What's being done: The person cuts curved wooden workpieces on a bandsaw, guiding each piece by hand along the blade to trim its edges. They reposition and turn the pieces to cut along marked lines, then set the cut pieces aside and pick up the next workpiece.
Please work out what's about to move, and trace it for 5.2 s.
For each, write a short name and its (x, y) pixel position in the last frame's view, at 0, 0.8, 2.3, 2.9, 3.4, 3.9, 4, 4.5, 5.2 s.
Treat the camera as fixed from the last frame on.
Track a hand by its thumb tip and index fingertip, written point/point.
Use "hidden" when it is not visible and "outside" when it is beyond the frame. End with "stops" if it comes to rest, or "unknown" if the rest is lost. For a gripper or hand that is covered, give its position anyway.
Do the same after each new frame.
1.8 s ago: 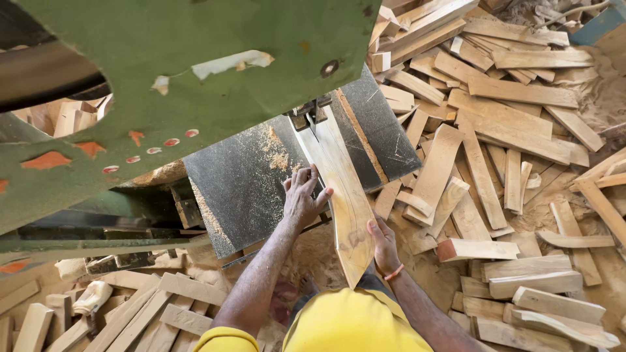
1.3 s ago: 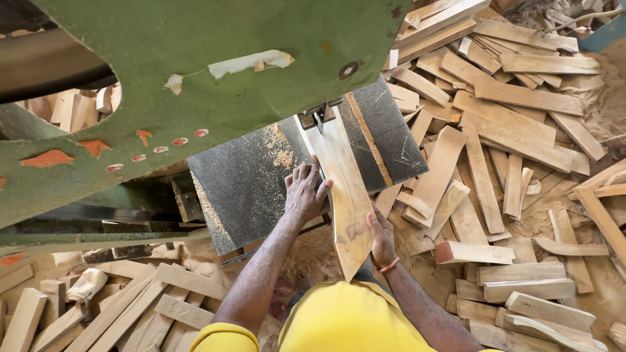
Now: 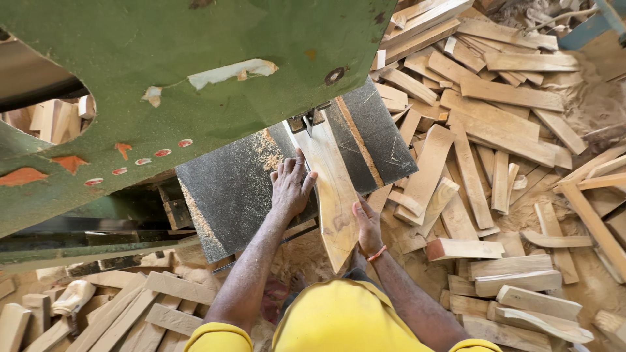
curved wooden workpiece: (327, 166) (325, 159) (324, 155) (320, 147) (320, 142) (321, 139) (321, 139) (319, 136) (316, 132)
left hand: (315, 175)/(296, 149) (350, 262)/(312, 215) (345, 242)/(311, 209) (345, 231)/(309, 201) (345, 227)/(311, 196) (346, 220)/(311, 191) (346, 217)/(310, 189) (347, 209)/(311, 182) (348, 198)/(311, 175)
right hand: (356, 206)/(349, 192) (354, 193)/(344, 186) (360, 186)/(353, 177) (357, 177)/(351, 169) (357, 170)/(351, 162) (355, 163)/(349, 157) (355, 162)/(349, 155) (353, 154)/(347, 148) (349, 144)/(344, 137)

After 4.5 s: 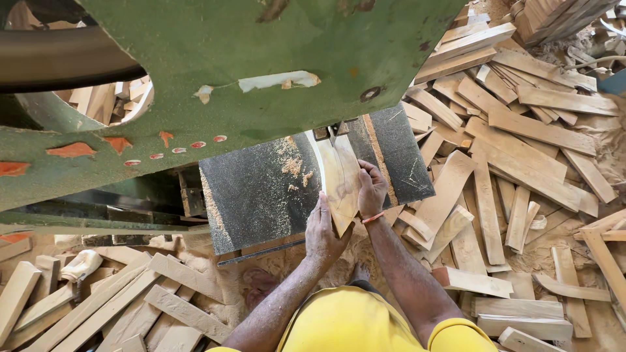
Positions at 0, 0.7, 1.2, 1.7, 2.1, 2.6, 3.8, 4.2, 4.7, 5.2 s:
left hand: (351, 225)/(319, 194) (353, 214)/(319, 187) (356, 229)/(323, 196) (354, 214)/(321, 186) (352, 210)/(320, 182) (352, 205)/(319, 177) (351, 192)/(316, 165) (348, 188)/(315, 161) stops
right hand: (363, 170)/(358, 163) (360, 160)/(356, 153) (364, 169)/(359, 163) (360, 156)/(356, 151) (358, 152)/(354, 147) (358, 146)/(353, 141) (354, 132)/(350, 126) (351, 127)/(346, 122) (349, 121)/(344, 114) (347, 121)/(342, 116)

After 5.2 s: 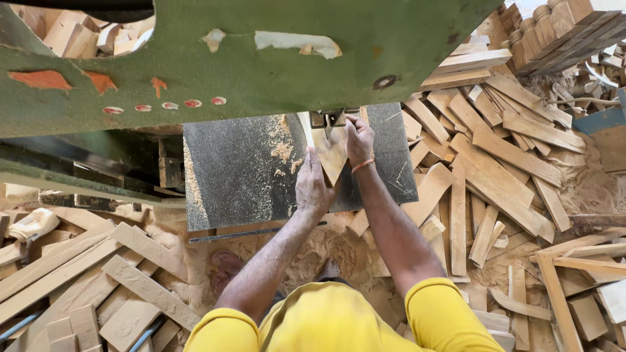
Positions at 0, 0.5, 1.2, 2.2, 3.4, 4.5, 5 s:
curved wooden workpiece: (328, 141) (329, 145) (327, 145) (326, 142) (340, 169) (344, 199) (370, 214)
left hand: (339, 181)/(306, 149) (340, 178)/(307, 149) (341, 171)/(306, 144) (338, 165)/(302, 138) (364, 278)/(344, 231) (355, 263)/(329, 224) (356, 274)/(337, 243)
right hand: (346, 116)/(341, 110) (346, 116)/(340, 113) (343, 107)/(349, 128) (336, 102)/(331, 108) (371, 219)/(381, 204) (361, 278)/(368, 257) (423, 307)/(422, 278)

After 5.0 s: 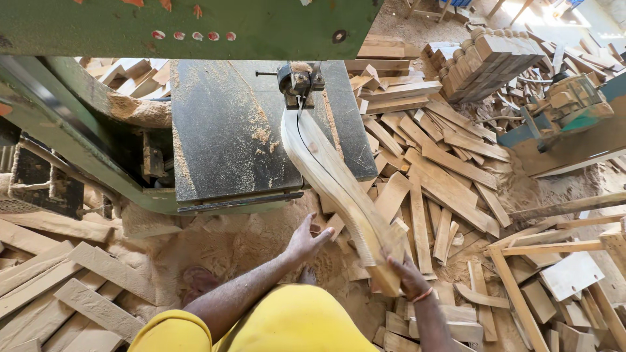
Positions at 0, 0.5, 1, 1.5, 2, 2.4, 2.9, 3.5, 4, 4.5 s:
curved wooden workpiece: (340, 191) (356, 187) (373, 204) (355, 159) (347, 149) (368, 132) (364, 122) (365, 119) stops
left hand: (332, 232)/(314, 214) (332, 178)/(331, 192) (355, 192)/(352, 205) (342, 250)/(328, 213) (280, 176)/(268, 170) (287, 145)/(274, 139) (285, 134)/(273, 131) (284, 133)/(271, 131) (282, 131)/(270, 129) (280, 127)/(268, 126)
right hand: (391, 260)/(389, 243) (417, 234)/(409, 226) (433, 254)/(422, 251) (353, 231)/(361, 221) (330, 189)/(344, 174) (327, 170)/(332, 128) (324, 157)/(331, 119) (324, 156)/(329, 118) (321, 155)/(327, 117) (319, 152)/(325, 115)

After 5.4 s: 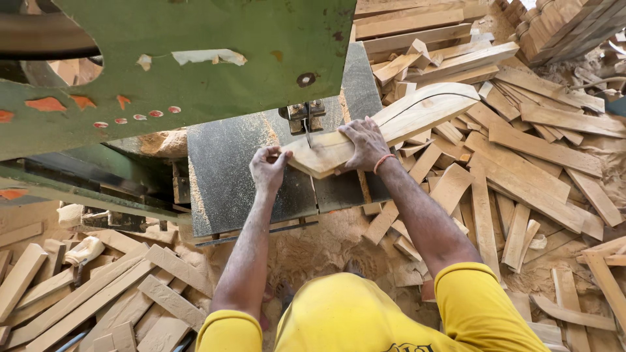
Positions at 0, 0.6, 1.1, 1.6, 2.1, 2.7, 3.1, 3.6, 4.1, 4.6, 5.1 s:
curved wooden workpiece: (386, 127) (381, 150) (377, 156) (368, 139) (329, 186) (311, 230) (268, 244) (231, 214) (239, 207) stops
long wooden offcut with pointed end: hidden hidden hidden (397, 168) (405, 172) (378, 135) (370, 143) stops
left hand: (288, 151)/(279, 151) (327, 243)/(311, 242) (357, 208)/(342, 193) (353, 201)/(343, 191) (308, 270)/(297, 262) (280, 329)/(269, 304) (219, 334)/(212, 323) (239, 224)/(223, 202) (244, 223)/(232, 198) stops
right hand: (337, 178)/(340, 129) (342, 203)/(347, 180) (365, 204)/(385, 186) (392, 223)/(386, 220) (417, 226)/(409, 218) (406, 183)/(428, 171) (277, 247)/(267, 218) (255, 203)/(243, 182) (251, 205)/(249, 177) stops

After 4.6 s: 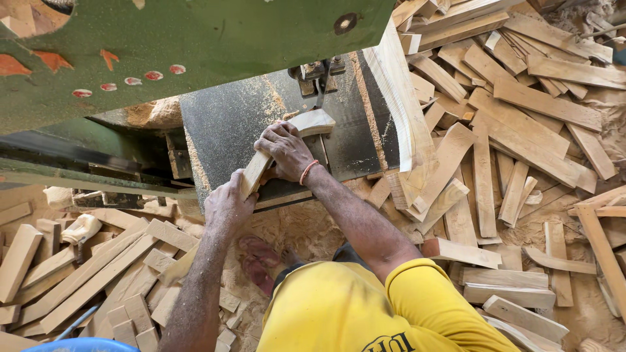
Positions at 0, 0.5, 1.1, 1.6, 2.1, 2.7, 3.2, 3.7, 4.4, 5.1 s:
curved wooden workpiece: (249, 178) (250, 178) (251, 176) (250, 174) (251, 173) (252, 172) (251, 167) (249, 164) (272, 273) outside
left hand: (257, 196)/(241, 170) (255, 196)/(239, 170) (255, 195)/(239, 169) (255, 193)/(238, 168) (256, 192)/(239, 168) (257, 191)/(240, 168) (256, 190)/(239, 166) (253, 185)/(236, 163) (261, 292)/(256, 267) (313, 296)/(316, 278)
right hand: (261, 180)/(257, 147) (263, 179)/(256, 152) (267, 171)/(256, 151) (264, 174)/(255, 150) (266, 173)/(254, 149) (267, 166)/(254, 148) (266, 164)/(254, 146) (260, 162)/(252, 140) (295, 274)/(286, 254) outside

